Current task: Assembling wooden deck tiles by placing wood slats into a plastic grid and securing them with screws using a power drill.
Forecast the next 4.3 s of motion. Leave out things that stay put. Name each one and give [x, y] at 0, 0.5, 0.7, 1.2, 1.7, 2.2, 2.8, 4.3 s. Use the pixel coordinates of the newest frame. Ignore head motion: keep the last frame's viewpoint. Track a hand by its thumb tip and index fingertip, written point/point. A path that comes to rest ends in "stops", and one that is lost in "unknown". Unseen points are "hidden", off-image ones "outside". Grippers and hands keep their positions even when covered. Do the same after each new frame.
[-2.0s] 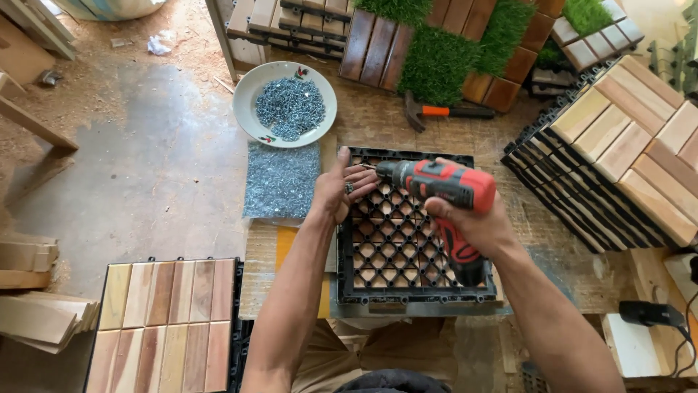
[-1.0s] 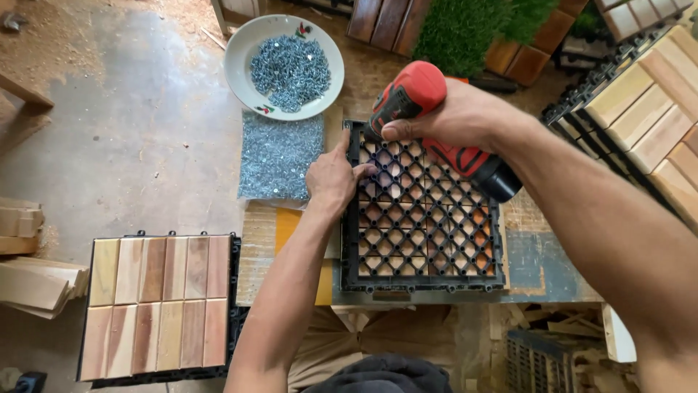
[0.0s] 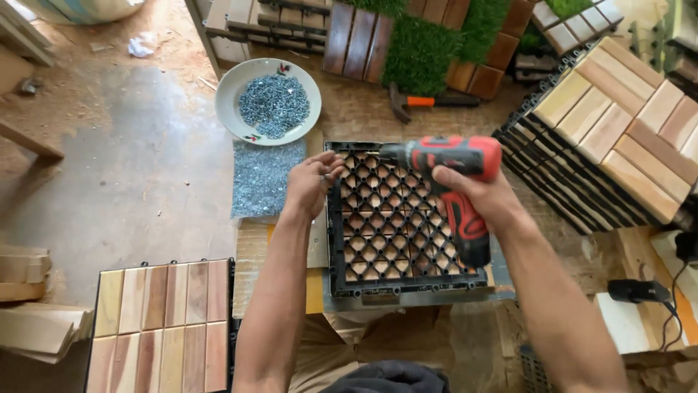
red and black cordless drill: [453, 166] [469, 213] [469, 212] [465, 215] [462, 164] [437, 125] [419, 107] [480, 186]
handful of small screws: [328, 177] [358, 178] [361, 182] [364, 182] [369, 185] [360, 184] [363, 187] [369, 183]
left hand: [327, 172]/[330, 154] [366, 159]/[362, 154] [372, 159]/[365, 153] [373, 158]/[366, 151] [372, 169]/[370, 164] [355, 166]/[365, 165] [360, 175]/[365, 169] [362, 147]/[370, 157]
right hand: [433, 172]/[437, 169] [447, 218]/[449, 197] [446, 223]/[454, 180] [439, 226]/[450, 183] [447, 158]/[446, 148] [409, 129]/[418, 119] [386, 121]/[410, 127] [456, 189]/[455, 201]

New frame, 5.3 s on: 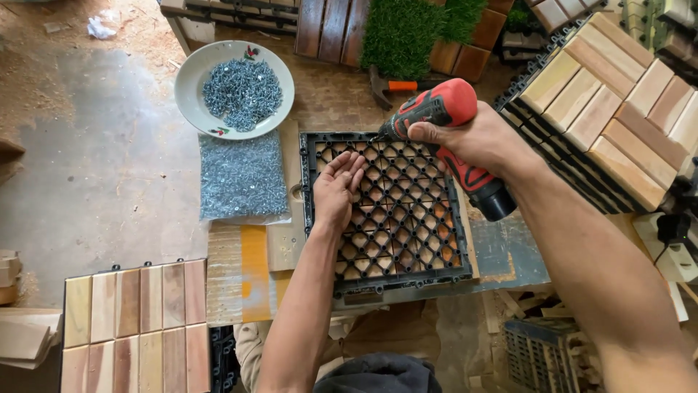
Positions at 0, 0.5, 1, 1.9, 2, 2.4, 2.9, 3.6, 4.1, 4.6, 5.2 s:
red and black cordless drill: [442, 118] [411, 97] [405, 102] [481, 228] [486, 230] [482, 231] [486, 226] [462, 122] [441, 96] [433, 104] [492, 220]
handful of small screws: [351, 183] [350, 181] [350, 183] [365, 191] [365, 191] [370, 197] [371, 202] hidden hidden hidden [365, 194]
left hand: [350, 177]/[348, 153] [346, 172]/[352, 154] [350, 170]/[350, 154] [368, 174]/[367, 154] [370, 175]/[367, 157] [373, 170]/[376, 159] [389, 176]/[394, 171] [385, 184]/[381, 169] [385, 176]/[385, 171] [387, 176]/[385, 172] [376, 166]/[374, 163]
right hand: [408, 132]/[417, 108] [380, 117]/[400, 118] [377, 133]/[391, 128] [458, 239]/[457, 222] [467, 238]/[459, 226] [457, 242]/[457, 227] [451, 248]/[463, 202] [428, 134]/[442, 133] [406, 115]/[423, 116] [405, 134]/[413, 124] [467, 228]/[470, 229]

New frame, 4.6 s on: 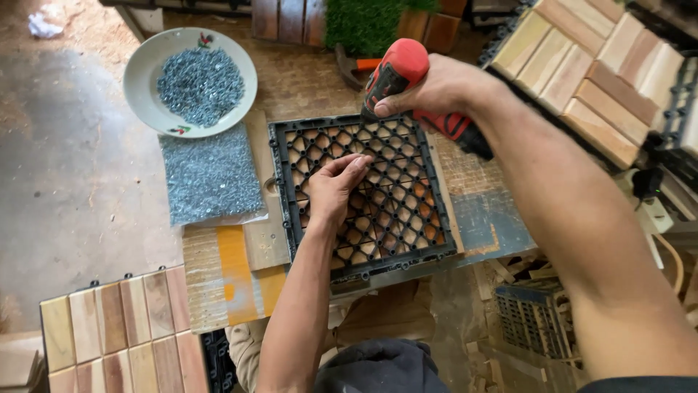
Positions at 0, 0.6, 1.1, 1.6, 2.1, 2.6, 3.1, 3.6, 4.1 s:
red and black cordless drill: [401, 79] [471, 196] [488, 206] [486, 211] [502, 181] [499, 108] [456, 69] [439, 70] [513, 128]
handful of small screws: hidden [344, 180] [357, 175] [360, 178] [360, 182] [357, 180] [360, 174] stops
left hand: [363, 160]/[362, 155] [352, 150]/[350, 147] [367, 147]/[365, 142] [369, 149]/[368, 144] [369, 160]/[373, 153] [361, 164]/[367, 149] [364, 158]/[367, 144] [366, 165]/[366, 146] [367, 158]/[366, 150]
right hand: [376, 114]/[384, 102] [447, 207]/[450, 207] [458, 223]/[457, 230] [454, 236]/[464, 211] [464, 190]/[476, 189] [470, 108]/[479, 110] [422, 92]/[448, 98] [418, 104]/[419, 91] [472, 139]/[486, 114]

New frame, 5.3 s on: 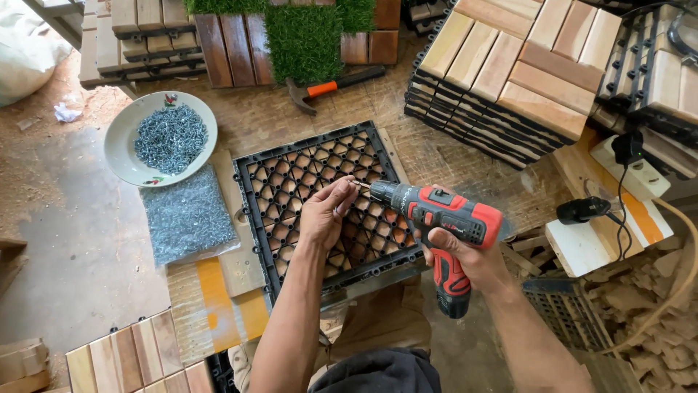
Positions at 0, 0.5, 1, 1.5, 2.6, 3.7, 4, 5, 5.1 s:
red and black cordless drill: [449, 221] [448, 225] [449, 152] [412, 129] [395, 108] [390, 111] [403, 114] [456, 216] [456, 217]
handful of small screws: [336, 210] [337, 214] [338, 200] [330, 198] [330, 199] [329, 197] [330, 200] [355, 197] [360, 198]
left hand: [346, 182]/[347, 178] [343, 184]/[349, 187] [338, 186]/[342, 175] [329, 190]/[336, 173] [332, 186]/[334, 175] [327, 185]/[325, 167] [324, 180]/[326, 168] [349, 166]/[356, 173] [354, 165]/[361, 174]
right hand: [422, 224]/[419, 230] [422, 239]/[416, 234] [419, 166]/[430, 141] [386, 155]/[398, 138] [374, 139]/[394, 138] [380, 149]/[367, 128] [392, 154]/[371, 131] [418, 217]/[431, 214] [429, 213]/[432, 202]

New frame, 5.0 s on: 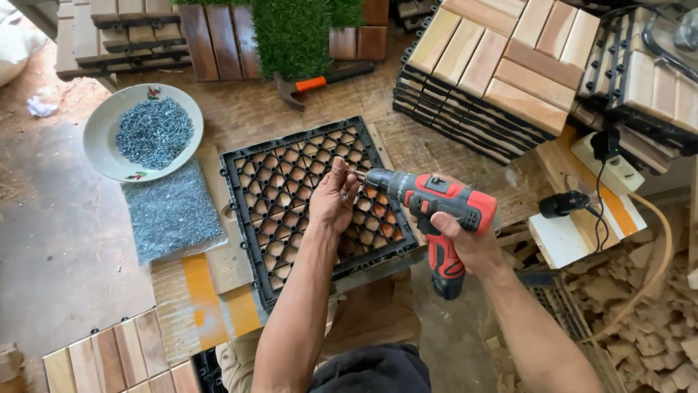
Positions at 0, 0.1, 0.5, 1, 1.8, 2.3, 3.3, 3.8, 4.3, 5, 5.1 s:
red and black cordless drill: [445, 205] [444, 207] [447, 216] [440, 162] [412, 137] [402, 126] [422, 201] [403, 217] [460, 176] [426, 154] [415, 154]
handful of small screws: [345, 191] [349, 192] [352, 200] [330, 193] [328, 195] [329, 194] [323, 192] [321, 192] hidden hidden hidden
left hand: [339, 159]/[346, 167] [344, 159]/[350, 168] [355, 167]/[359, 178] [336, 197]/[326, 162] [326, 174]/[330, 165] [324, 174]/[332, 167] [317, 175]/[324, 163] [315, 175]/[325, 164] [338, 177]/[337, 167] [384, 209]/[344, 162] [386, 209]/[345, 163]
right hand: [408, 207]/[421, 204] [419, 203]/[421, 193] [421, 241]/[429, 188] [416, 174]/[419, 152] [388, 162]/[398, 152] [381, 155]/[380, 144] [397, 218]/[402, 217] [378, 237]/[385, 189] [434, 193]/[445, 191] [405, 185]/[416, 177] [393, 185]/[402, 175]

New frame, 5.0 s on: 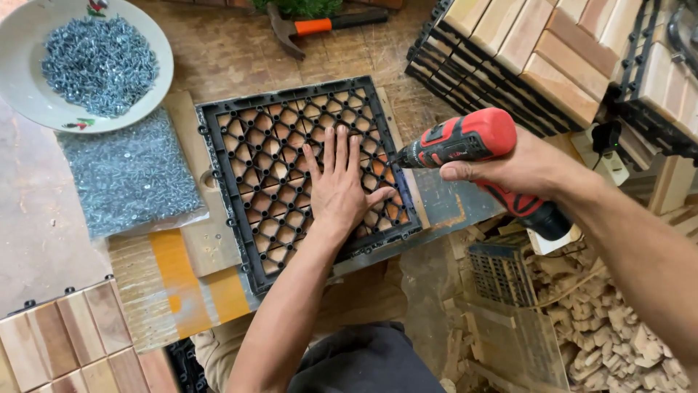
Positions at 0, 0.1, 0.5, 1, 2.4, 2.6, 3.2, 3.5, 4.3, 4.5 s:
red and black cordless drill: [471, 142] [466, 143] [456, 138] [453, 155] [468, 155] [467, 164] [475, 149] [476, 167] [531, 229] [529, 229]
handful of small screws: hidden hidden hidden hidden [77, 113] [92, 125] [202, 163] [269, 186] [379, 203] [378, 201]
left hand: [395, 190]/[356, 133] [396, 191]/[356, 134] [396, 192]/[356, 134] [227, 109]/[219, 99] [78, 98]/[70, 85] [88, 93]/[84, 89] [209, 135]/[207, 125] [273, 163]/[270, 147] [380, 172]/[389, 177] [382, 171]/[393, 175]
right hand: [442, 175]/[452, 165] [436, 178]/[443, 165] [431, 179]/[416, 155] [439, 197]/[416, 152] [458, 199]/[440, 156] [456, 203]/[438, 158] [448, 189]/[460, 176] [441, 207]/[454, 187] [503, 262]/[500, 203] [496, 259]/[496, 190]

